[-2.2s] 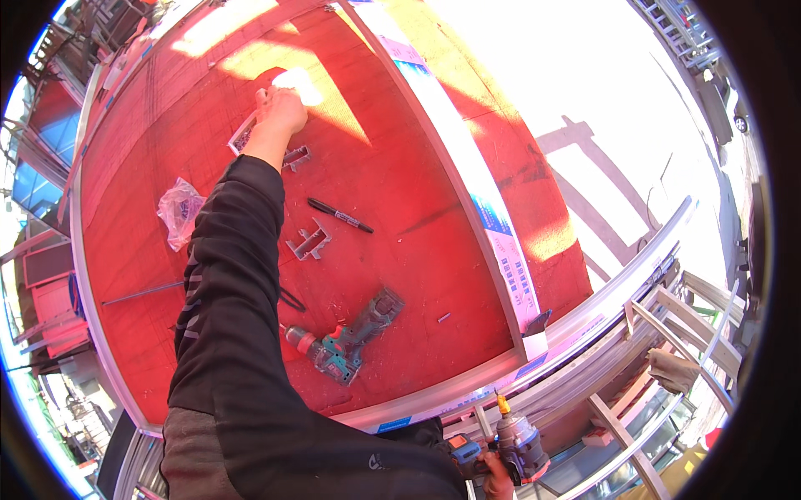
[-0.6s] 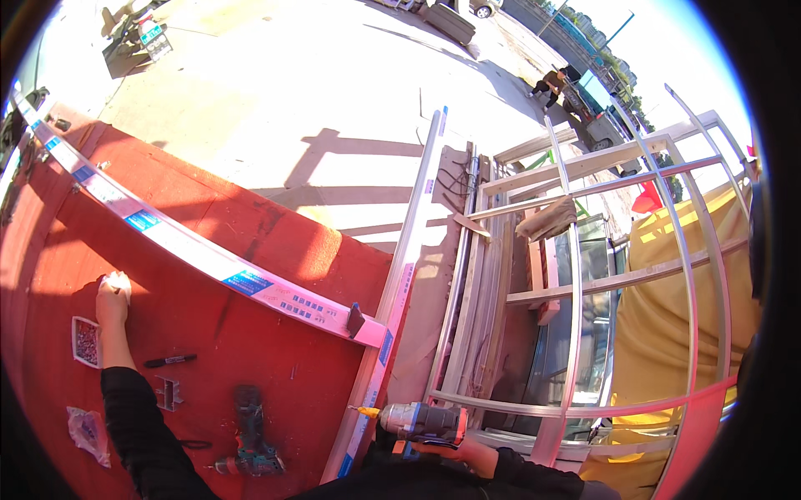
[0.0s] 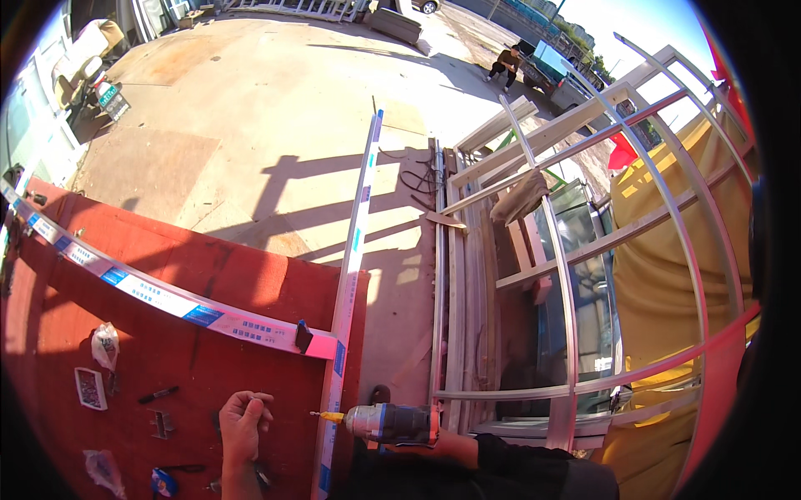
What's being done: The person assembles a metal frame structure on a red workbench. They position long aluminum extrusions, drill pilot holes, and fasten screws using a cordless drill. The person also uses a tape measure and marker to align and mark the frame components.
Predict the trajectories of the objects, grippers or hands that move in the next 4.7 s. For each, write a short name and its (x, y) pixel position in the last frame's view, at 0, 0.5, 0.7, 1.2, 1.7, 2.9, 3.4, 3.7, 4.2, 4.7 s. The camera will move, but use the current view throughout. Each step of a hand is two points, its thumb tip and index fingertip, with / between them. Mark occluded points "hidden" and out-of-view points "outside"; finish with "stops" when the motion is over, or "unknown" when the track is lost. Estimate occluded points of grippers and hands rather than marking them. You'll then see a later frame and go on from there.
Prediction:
blue cordless impact driver with yellow-taped bit: (390, 424) (422, 407) (433, 403) (437, 393) (405, 387) (400, 381) (399, 364) (400, 366) (406, 381) (418, 380)
silver screw: hidden hidden hidden (362, 370) (339, 357) (324, 363) (335, 359) (333, 363) hidden hidden
left hand: (249, 397)/(250, 398) (342, 384)/(349, 383) (367, 369)/(372, 370) (347, 355)/(325, 336) (333, 324)/(296, 334) (348, 324)/(316, 342) (348, 324)/(322, 345) (347, 329)/(320, 344) (341, 332)/(318, 343) (327, 419)/(324, 414)
right hand: (393, 449)/(378, 433) (413, 427)/(396, 414) (421, 414)/(405, 401) (431, 398)/(416, 387) (390, 380)/(380, 382) (383, 385)/(368, 368) (386, 369)/(372, 356) (387, 371)/(372, 356) (398, 385)/(386, 382) (421, 411)/(404, 401)

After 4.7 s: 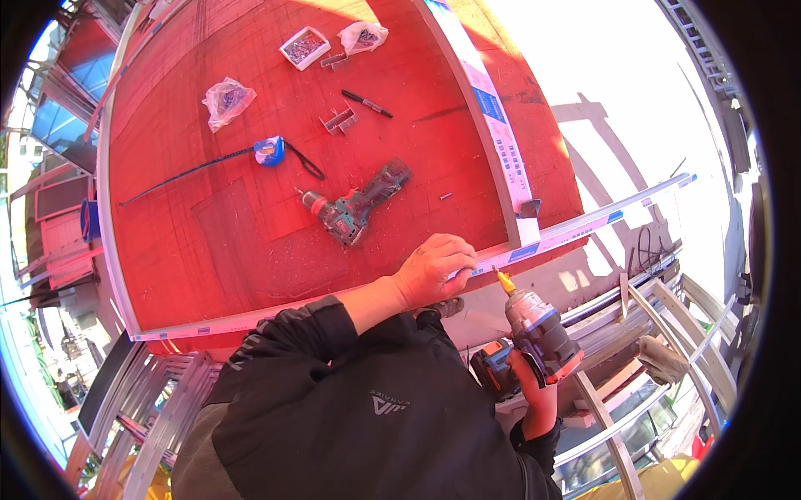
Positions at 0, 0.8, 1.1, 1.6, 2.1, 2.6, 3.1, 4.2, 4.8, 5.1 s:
blue cordless impact driver with yellow-taped bit: (538, 337) (488, 94) (542, 92) (537, 115) stops
aluminum extrusion frame with printed film: (518, 194) (519, 202) (526, 194) (519, 191) (522, 192) (539, 244) (543, 282) (559, 295) (574, 283) (638, 288)
left hand: (464, 270)/(471, 266) (242, 318)/(222, 322) (237, 319)/(216, 323) (238, 316)/(218, 329) (244, 312)/(236, 314) (264, 344)/(261, 346) (269, 365)/(267, 367) (483, 269)/(468, 247) (624, 260)/(618, 243) (657, 270)/(653, 250)
right hand: (509, 355)/(513, 335) (482, 126)/(485, 94) (541, 113)/(553, 95) (517, 160)/(537, 136) (528, 206)/(542, 201) (537, 251)/(551, 249) (538, 283)/(550, 284) (579, 308)/(585, 293) (655, 299)/(653, 299) (682, 285)/(680, 289)

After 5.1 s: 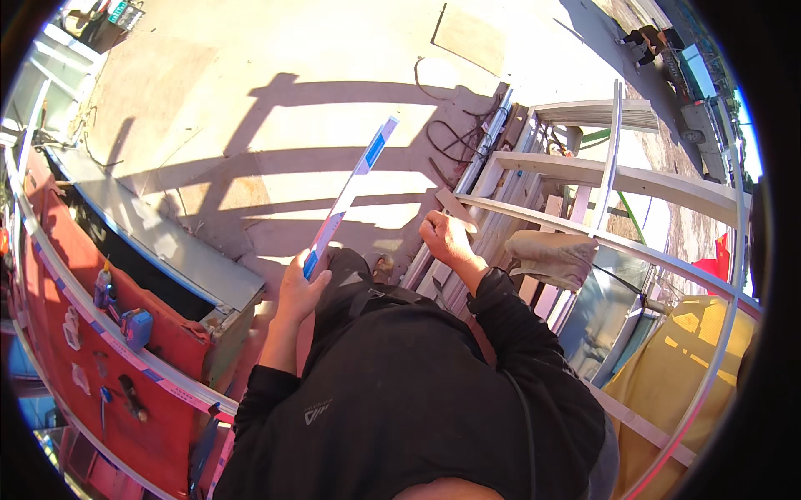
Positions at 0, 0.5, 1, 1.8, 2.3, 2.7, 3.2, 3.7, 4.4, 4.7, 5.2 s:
blue cordless impact driver with yellow-taped bit: (116, 307) (116, 307) (116, 307) (116, 307) (116, 307) (120, 305) (109, 293) (56, 273) (34, 247) (36, 241) (34, 181)
aluminum extrusion frame with printed film: (200, 397) (186, 346) (208, 398) stops
left hand: (326, 272)/(310, 250) (386, 160)/(370, 157) (372, 134)/(364, 147) (283, 131)/(301, 138) (159, 274)/(160, 283) (152, 380)/(158, 387) (162, 383)/(166, 385) (104, 341)/(105, 341) (101, 348)/(99, 345) (140, 356)/(151, 361) (121, 357)/(123, 354)
right hand: (424, 223)/(427, 229) (432, 109)/(447, 121) (377, 44)/(388, 46) (212, 90)/(223, 88) (108, 235)/(126, 244) (129, 302)/(141, 304) (121, 293)/(134, 293) (63, 253)/(75, 266) (44, 234)/(54, 236) (49, 232)/(54, 230) (50, 191)/(53, 191)

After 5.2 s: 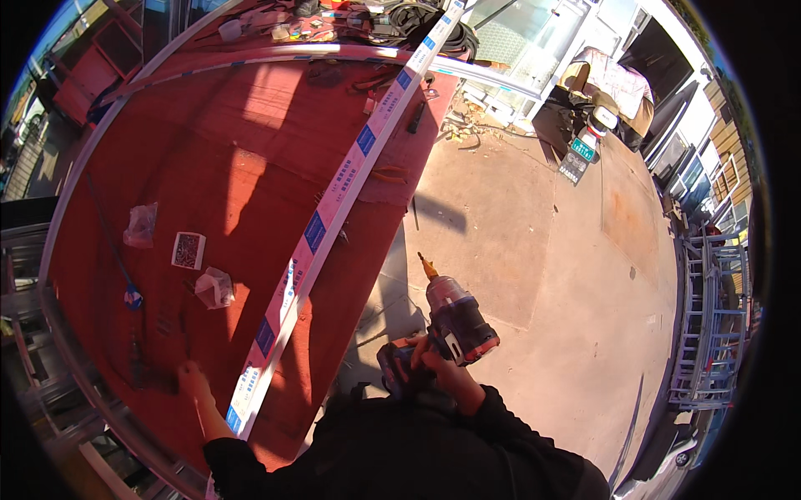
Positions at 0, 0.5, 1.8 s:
blue cordless impact driver with yellow-taped bit: (451, 327) (519, 233) (589, 114)
left hand: (192, 359)/(198, 360) (351, 225)/(352, 220) (528, 107)/(527, 108)
right hand: (421, 354)/(418, 354) (500, 264)/(494, 251) (581, 131)/(576, 127)

